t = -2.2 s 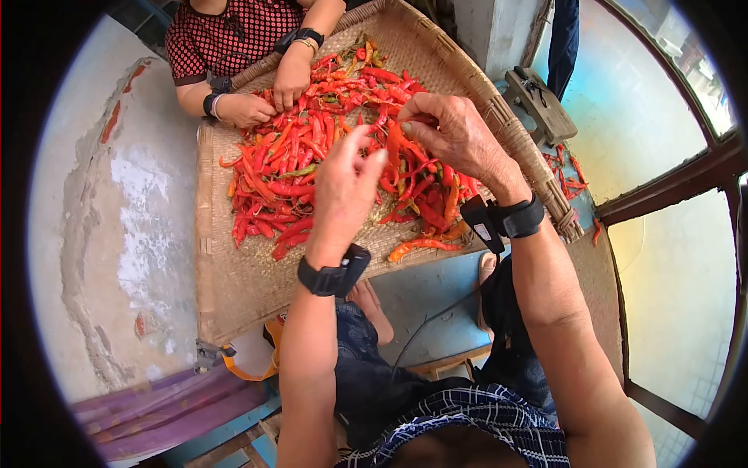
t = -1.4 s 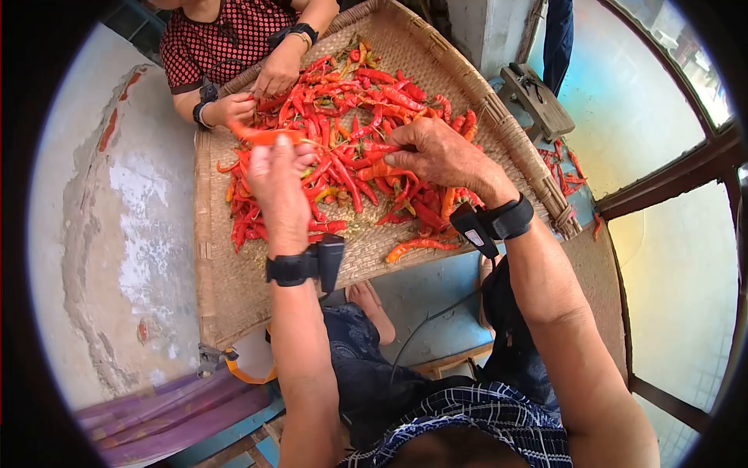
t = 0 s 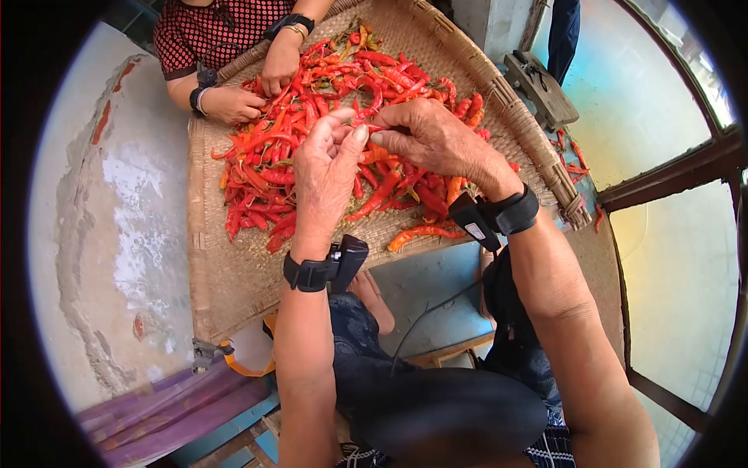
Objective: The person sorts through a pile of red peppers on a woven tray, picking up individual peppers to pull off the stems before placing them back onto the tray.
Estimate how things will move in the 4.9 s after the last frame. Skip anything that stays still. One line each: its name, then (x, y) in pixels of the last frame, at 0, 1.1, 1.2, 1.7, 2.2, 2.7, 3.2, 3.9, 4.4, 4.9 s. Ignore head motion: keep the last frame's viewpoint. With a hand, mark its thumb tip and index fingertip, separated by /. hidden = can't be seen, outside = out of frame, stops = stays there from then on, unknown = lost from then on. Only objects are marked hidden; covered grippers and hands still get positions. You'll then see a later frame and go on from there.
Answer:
orange-red pepper: (372, 153) (280, 137) (252, 142) hidden hidden hidden hidden hidden hidden hidden
slender orange-red pepper: hidden hidden hidden hidden (366, 122) (323, 120) hidden hidden hidden hidden
red pepper: hidden hidden hidden hidden hidden hidden hidden (362, 158) (248, 134) hidden
left hand: (365, 131)/(354, 115) (275, 143)/(277, 129) (234, 145)/(219, 128) (370, 180)/(367, 159) (292, 154)/(280, 149) (344, 125)/(354, 130) (364, 172)/(352, 160) (346, 146)/(345, 138) (256, 139)/(234, 128) (368, 175)/(359, 169)
right hand: (377, 141)/(385, 140) (398, 146)/(399, 137) (399, 157)/(401, 144) (388, 170)/(391, 167) (386, 129)/(376, 104) (365, 144)/(357, 124) (395, 127)/(395, 116) (373, 167)/(378, 152) (418, 103)/(420, 96) (413, 119)/(413, 111)

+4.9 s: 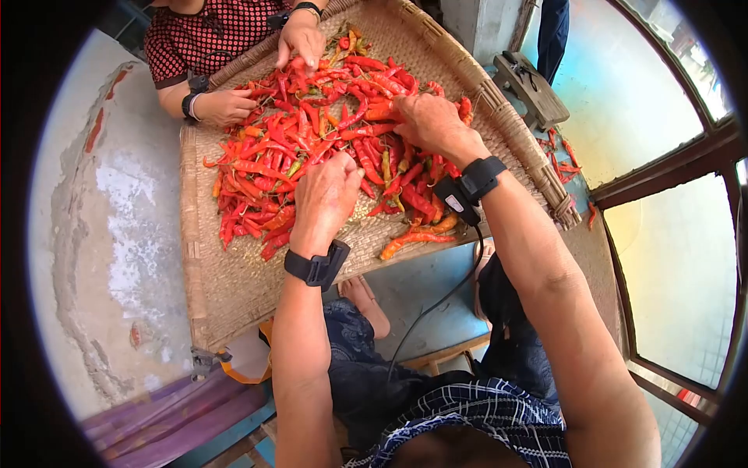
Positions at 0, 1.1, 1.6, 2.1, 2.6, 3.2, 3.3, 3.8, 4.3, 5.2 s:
tapered orange pepper: hidden hidden hidden hidden (402, 188) (337, 149) (284, 140) hidden hidden hidden
plump red pepper: hidden hidden hidden hidden hidden hidden hidden (415, 175) (372, 144) hidden
left hand: (359, 181)/(350, 175) (396, 238)/(378, 233) (359, 218)/(357, 211) (424, 228)/(420, 214) (364, 167)/(363, 168) (283, 150)/(285, 141) (230, 166)/(219, 157) (417, 184)/(412, 171) (366, 143)/(364, 146) (348, 152)/(352, 138)
right hand: (403, 124)/(403, 116) (430, 147)/(439, 143) (439, 124)/(443, 127) (434, 132)/(439, 132) (428, 139)/(431, 138) (403, 171)/(401, 160) (412, 148)/(412, 140) (428, 123)/(430, 124) (400, 161)/(402, 151) (430, 115)/(430, 116)

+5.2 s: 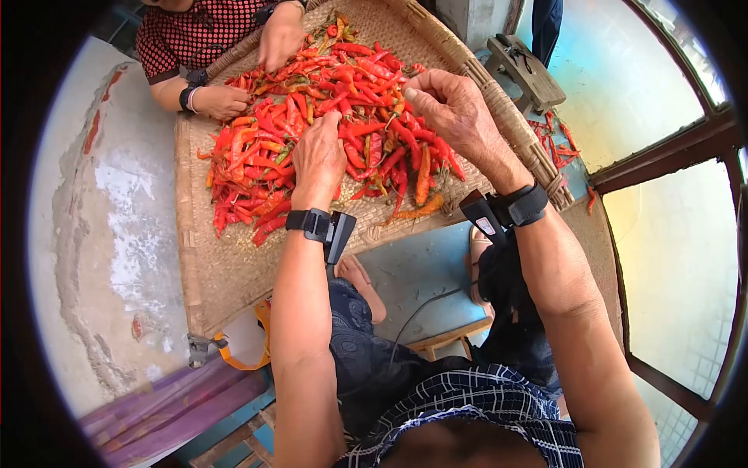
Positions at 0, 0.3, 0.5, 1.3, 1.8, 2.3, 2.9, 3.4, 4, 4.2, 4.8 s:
thin red pepper: (360, 130) (358, 130) (287, 123) hidden hidden hidden hidden hidden hidden hidden hidden
small red pepper: hidden hidden hidden (370, 111) (359, 135) hidden hidden hidden hidden hidden hidden
red pepper: hidden hidden hidden hidden hidden hidden (379, 122) (220, 145) hidden hidden hidden
wrinkled red pepper: hidden hidden hidden hidden hidden hidden hidden hidden (384, 111) (385, 112) (218, 139)
left hand: (334, 136)/(338, 122) (336, 140)/(334, 130) (284, 127)/(279, 118) (358, 117)/(353, 110) (353, 139)/(355, 130) (224, 138)/(205, 128) (374, 120)/(373, 119) (232, 150)/(210, 146) (388, 132)/(383, 125) (393, 129)/(392, 124) (238, 141)/(227, 148)
right hand: (409, 95)/(411, 95) (405, 104)/(408, 106) (399, 110)/(402, 111) (403, 101)/(403, 102) (378, 144)/(364, 119) (411, 134)/(419, 122) (383, 101)/(388, 106) (414, 127)/(423, 121) (382, 118)/(391, 115) (382, 120)/(391, 120) (427, 154)/(428, 142)

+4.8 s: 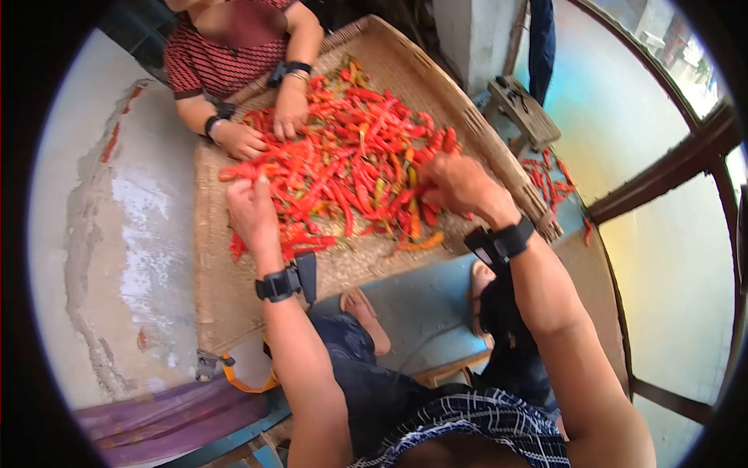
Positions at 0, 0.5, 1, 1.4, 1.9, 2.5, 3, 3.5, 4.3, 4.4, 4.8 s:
curved red pepper: hidden (385, 162) (310, 163) hidden hidden hidden hidden hidden hidden hidden hidden
short orange-red pepper: hidden hidden hidden hidden (379, 177) (371, 178) (279, 161) (249, 151) hidden hidden hidden
small orange pepper: hidden hidden hidden hidden hidden hidden hidden hidden (359, 172) (299, 163) (259, 171)
left hand: (261, 176)/(250, 181) (397, 183)/(389, 169) (324, 164)/(329, 164) (249, 182)/(269, 180) (378, 172)/(386, 174) (375, 181)/(378, 174) (292, 167)/(271, 155) (255, 175)/(251, 170) (365, 178)/(366, 176) (311, 167)/(314, 160) (257, 186)/(241, 178)
right hand: (430, 195)/(431, 185) (398, 165)/(404, 166) (432, 166)/(439, 149) (422, 176)/(420, 169) (388, 186)/(378, 168) (379, 166)/(384, 176) (403, 135)/(413, 148) (420, 145)/(416, 131) (387, 151)/(386, 149) (408, 137)/(416, 134) (414, 166)/(423, 160)

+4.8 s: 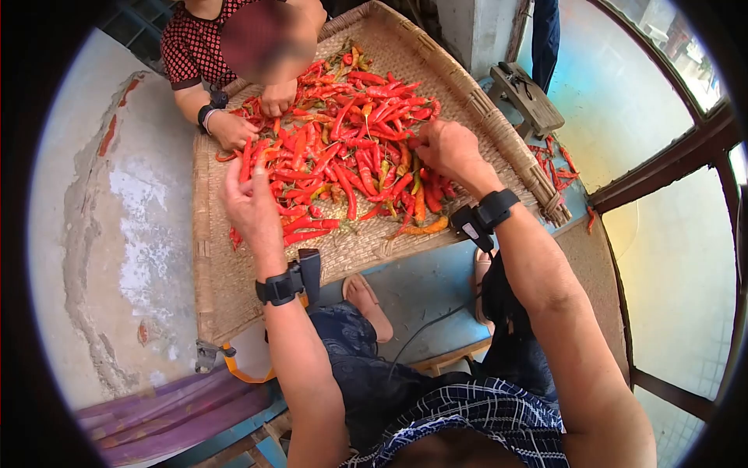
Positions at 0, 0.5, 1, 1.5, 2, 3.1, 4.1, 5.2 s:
long bright red pepper: hidden (383, 132) (378, 158) (246, 164) (245, 163) hidden hidden hidden
bright red pepper: hidden hidden hidden hidden (374, 162) (294, 156) hidden hidden
curved red pepper: hidden hidden hidden hidden hidden (469, 179) (469, 179) (446, 168)
left hand: (257, 168)/(241, 162) (364, 150)/(372, 151) (350, 149)/(359, 136) (241, 190)/(223, 184) (380, 170)/(372, 160) (277, 151)/(283, 156) (355, 153)/(361, 154) (382, 169)/(380, 162)
right hand: (419, 148)/(428, 142) (400, 144)/(404, 146) (401, 167)/(401, 156) (407, 162)/(397, 159) (390, 166)/(389, 156) (436, 146)/(440, 139) (392, 173)/(397, 169) (462, 157)/(464, 153)

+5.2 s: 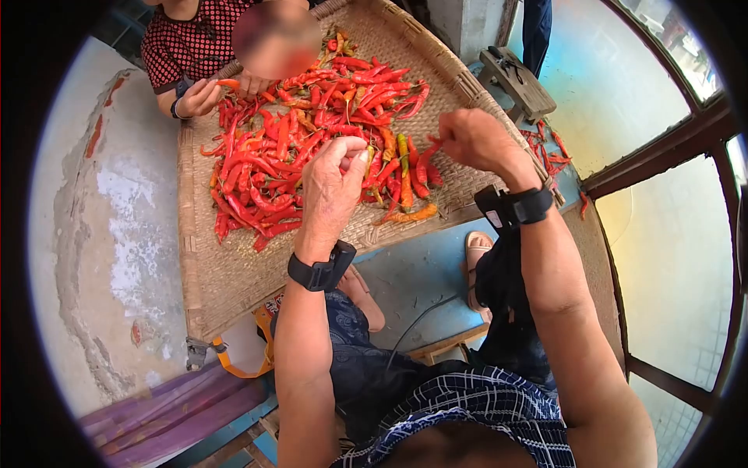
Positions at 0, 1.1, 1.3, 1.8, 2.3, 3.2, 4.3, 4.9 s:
curved red pepper: (431, 151) (373, 136) (380, 137) (374, 124) (333, 148) hidden hidden hidden
yellow-green pepper: (403, 150) (403, 150) (403, 150) (403, 150) (403, 150) (403, 150) (385, 117) (325, 134)
left hand: (364, 154)/(362, 147) outside outside outside (362, 185)/(353, 176) (428, 208)/(429, 172) (345, 139)/(335, 126) (305, 122)/(321, 125)
right hand: (449, 140)/(451, 136) (379, 126)/(388, 133) (381, 123)/(390, 131) (365, 128)/(374, 133) (350, 154)/(352, 156) (419, 79)/(421, 91) (398, 134)/(399, 124) (403, 157)/(406, 150)

